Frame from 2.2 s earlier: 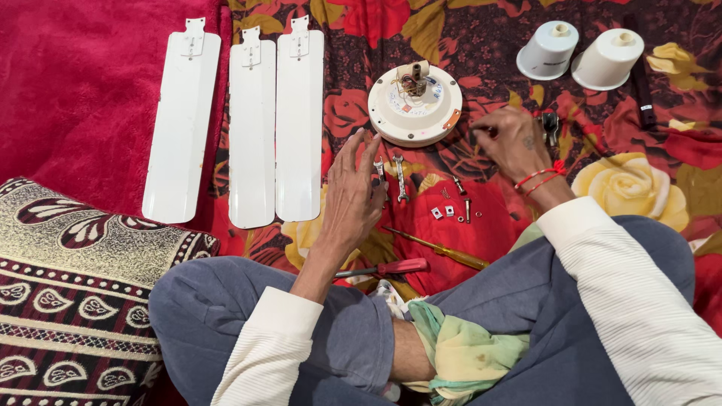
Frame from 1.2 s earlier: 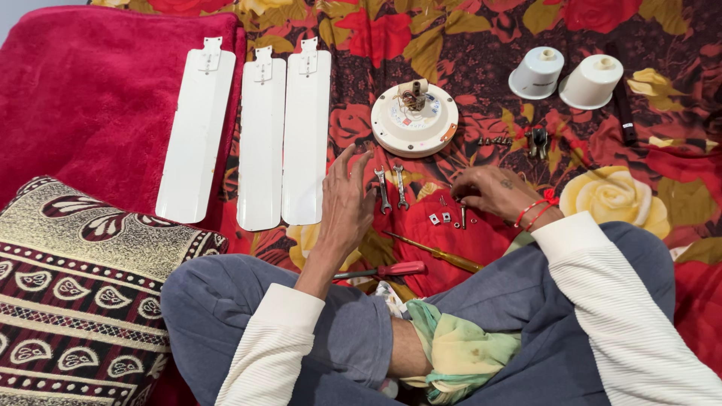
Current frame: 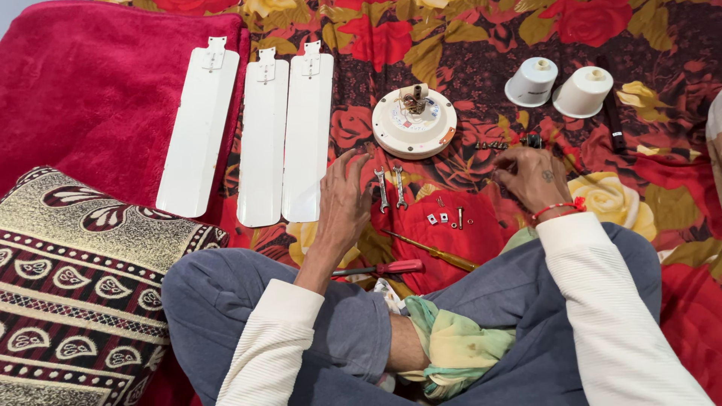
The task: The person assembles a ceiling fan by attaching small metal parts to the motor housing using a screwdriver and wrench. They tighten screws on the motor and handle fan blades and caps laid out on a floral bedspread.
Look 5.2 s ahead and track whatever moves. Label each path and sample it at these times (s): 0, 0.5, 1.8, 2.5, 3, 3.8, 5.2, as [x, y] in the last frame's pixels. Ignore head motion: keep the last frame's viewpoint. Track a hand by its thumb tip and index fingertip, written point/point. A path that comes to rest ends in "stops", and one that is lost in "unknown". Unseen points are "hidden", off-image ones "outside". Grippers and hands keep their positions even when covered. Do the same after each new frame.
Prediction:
long metal bolt: [460, 218] [460, 220] [400, 202] [412, 205] [407, 199] stops
small square metal clamp plate: [432, 219] [432, 219] [432, 219] [432, 219] [432, 219] [421, 192] hidden
thin ring washer: [470, 220] hidden hidden [420, 202] hidden hidden hidden
left hand: [366, 194]/[364, 155] [373, 200]/[379, 175] [397, 197]/[407, 191] [404, 211]/[411, 203] [403, 206]/[406, 199] [394, 200]/[400, 198] [397, 200]/[406, 199]
right hand: [497, 175]/[497, 164] [462, 215]/[452, 208] [469, 224]/[473, 217] [427, 204]/[424, 200] [442, 227]/[442, 219] [433, 200]/[429, 190] [444, 192]/[441, 182]

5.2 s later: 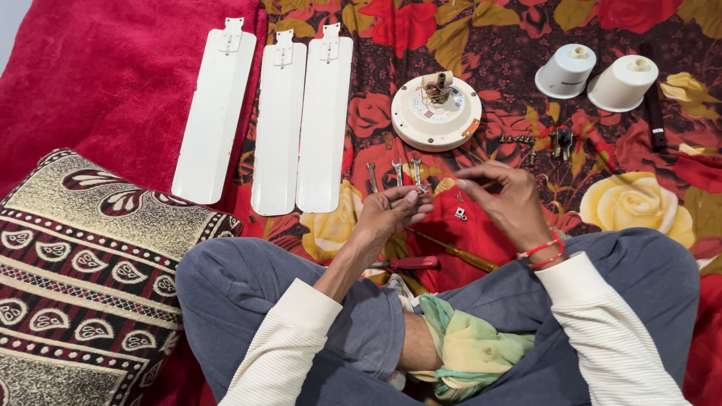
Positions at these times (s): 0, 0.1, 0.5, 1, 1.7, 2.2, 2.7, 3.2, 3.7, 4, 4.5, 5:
small square metal clamp plate: [460, 212] [460, 212] [455, 212] [445, 191] [436, 190] [431, 194] [424, 191] [427, 194] stops
right hand: [464, 187]/[461, 176] [469, 199]/[469, 190] [465, 220]/[451, 212] [451, 197]/[450, 187] [446, 192]/[438, 180] [448, 189]/[444, 175] [487, 214]/[491, 209] [446, 192]/[443, 183] [444, 197]/[442, 178] [449, 195]/[446, 178] [460, 192]/[460, 179] [453, 213]/[450, 201]

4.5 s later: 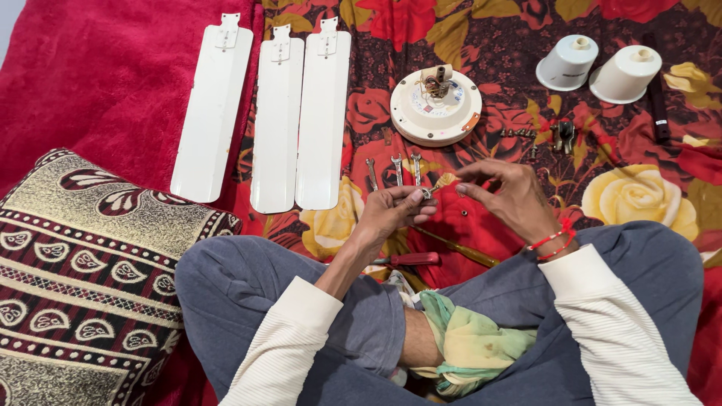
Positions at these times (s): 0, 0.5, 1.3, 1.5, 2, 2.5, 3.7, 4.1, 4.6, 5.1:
long metal bolt: [428, 193] [426, 193] [428, 193] [428, 195] [428, 196] [429, 197] [429, 199] [445, 203] [494, 156] [506, 149]
small square metal clamp plate: [425, 194] [423, 194] [425, 195] [424, 197] [425, 198] [427, 198] [427, 199] [444, 204] [493, 155] [504, 144]
small square metal clamp plate: [429, 194] [426, 194] [428, 195] [427, 197] [427, 198] [430, 198] [430, 199] [446, 202] [495, 155] [507, 144]
small hex nut: [465, 212] [456, 209] [435, 191] [435, 194] [435, 195] [435, 195] [435, 193] hidden hidden hidden
left hand: [418, 193]/[428, 192] [416, 193]/[425, 193] [418, 193]/[425, 193] [417, 194]/[425, 194] [417, 193]/[425, 198] [418, 194]/[427, 197] [419, 198]/[427, 197] [445, 213]/[447, 211] [507, 163]/[490, 166] [514, 164]/[497, 156]
right hand: [462, 189]/[462, 175] [455, 210]/[452, 198] [444, 195]/[441, 184] [443, 198]/[442, 187] [444, 199]/[441, 185] [440, 191]/[444, 193] [440, 190]/[444, 205] [460, 167]/[458, 202] [567, 142]/[567, 156] [548, 143]/[551, 161]

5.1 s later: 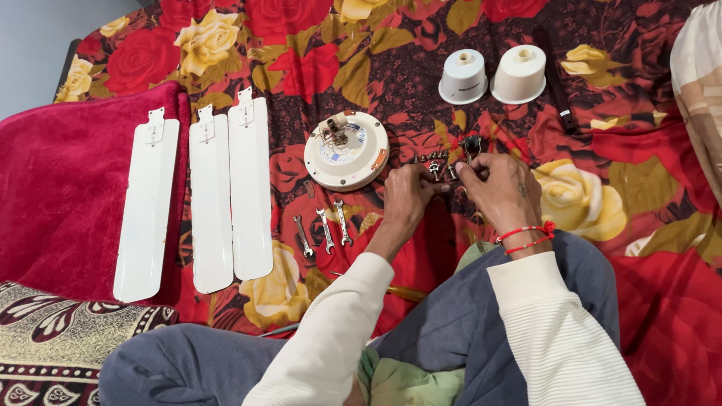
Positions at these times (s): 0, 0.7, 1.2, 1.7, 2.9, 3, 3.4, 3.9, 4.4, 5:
shiny silver wrench: [342, 223] [342, 223] [342, 223] [342, 223] [342, 223] [342, 223] [342, 223] [342, 223] [343, 222] [485, 207]
left hand: [445, 187]/[428, 182] [347, 237]/[346, 230] [353, 237]/[351, 231] [350, 238]/[348, 234] [315, 196]/[304, 199] [318, 193]/[305, 193] [296, 192]/[293, 193] [288, 229]/[300, 234] [301, 223]/[307, 233] [304, 224]/[313, 233]
right hand: [458, 165]/[470, 180] [397, 231]/[393, 216] [389, 239]/[384, 231] [413, 206]/[410, 196] [403, 202]/[405, 196] [403, 203]/[405, 196] [395, 211]/[396, 204] [355, 239]/[359, 230] [352, 240]/[364, 237] [494, 219]/[512, 211]

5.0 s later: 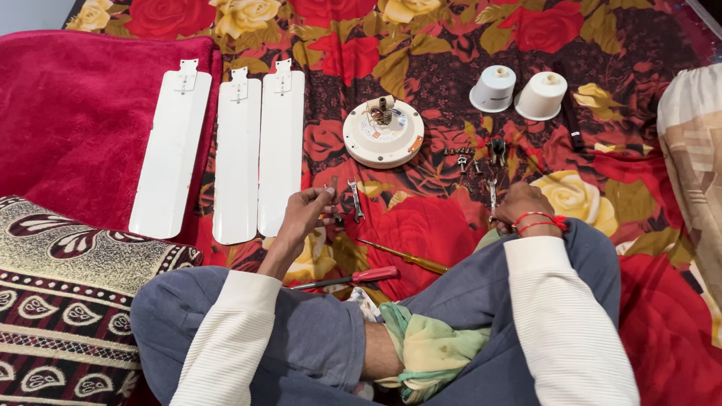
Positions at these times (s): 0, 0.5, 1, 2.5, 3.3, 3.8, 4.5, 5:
wide-jawed silver wrench: [357, 202] [357, 202] [367, 198] [453, 197] stops
slim dull metal wrench: [335, 211] [335, 211] hidden [357, 191] [420, 198] stops
yellow-handled screwdriver: [407, 257] [407, 257] [407, 257] [407, 257] [400, 260] [442, 193] [436, 190] [436, 190]
red-handled screwdriver: [352, 279] [352, 279] [352, 279] [352, 279] [352, 279] [352, 279] [349, 280] [497, 186]
left hand: [330, 190]/[335, 201] [330, 195]/[331, 203] [334, 193]/[338, 201] [318, 182]/[318, 191] [325, 189]/[321, 196] [326, 189]/[324, 196] [325, 186]/[322, 193] [302, 169]/[305, 176]
right hand: [495, 213]/[510, 208] [353, 209]/[368, 202] [368, 211]/[379, 209] [363, 210]/[375, 206] [412, 271]/[419, 261] [438, 199]/[450, 197] [359, 281]/[361, 269] [500, 200]/[507, 190]

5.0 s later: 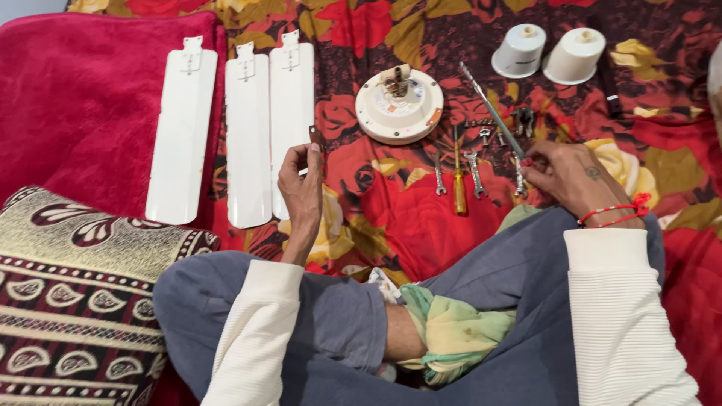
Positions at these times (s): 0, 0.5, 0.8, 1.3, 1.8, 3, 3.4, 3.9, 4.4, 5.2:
round white fan motor housing: [399, 106] [399, 106] [399, 106] [399, 106] [399, 106] [395, 102] [385, 92] [380, 132] [370, 186] [363, 181]
red-handled screwdriver: [522, 158] [560, 170] [558, 142] stops
left hand: [313, 148]/[317, 156] [344, 163]/[343, 165] [393, 178]/[393, 176] [504, 189]/[498, 179] [444, 195]/[441, 187] [352, 165]/[355, 159] [340, 160]/[344, 154] [333, 147]/[356, 164] [341, 191]/[354, 201] [321, 185]/[312, 176]
right hand: [526, 173]/[533, 161] [560, 168]/[574, 160] [556, 143]/[564, 141] [552, 146]/[556, 142] [538, 148]/[539, 143] [405, 116]/[389, 141] [393, 98]/[379, 130] [385, 147]/[375, 169] [347, 215]/[350, 246] [373, 195]/[379, 130]

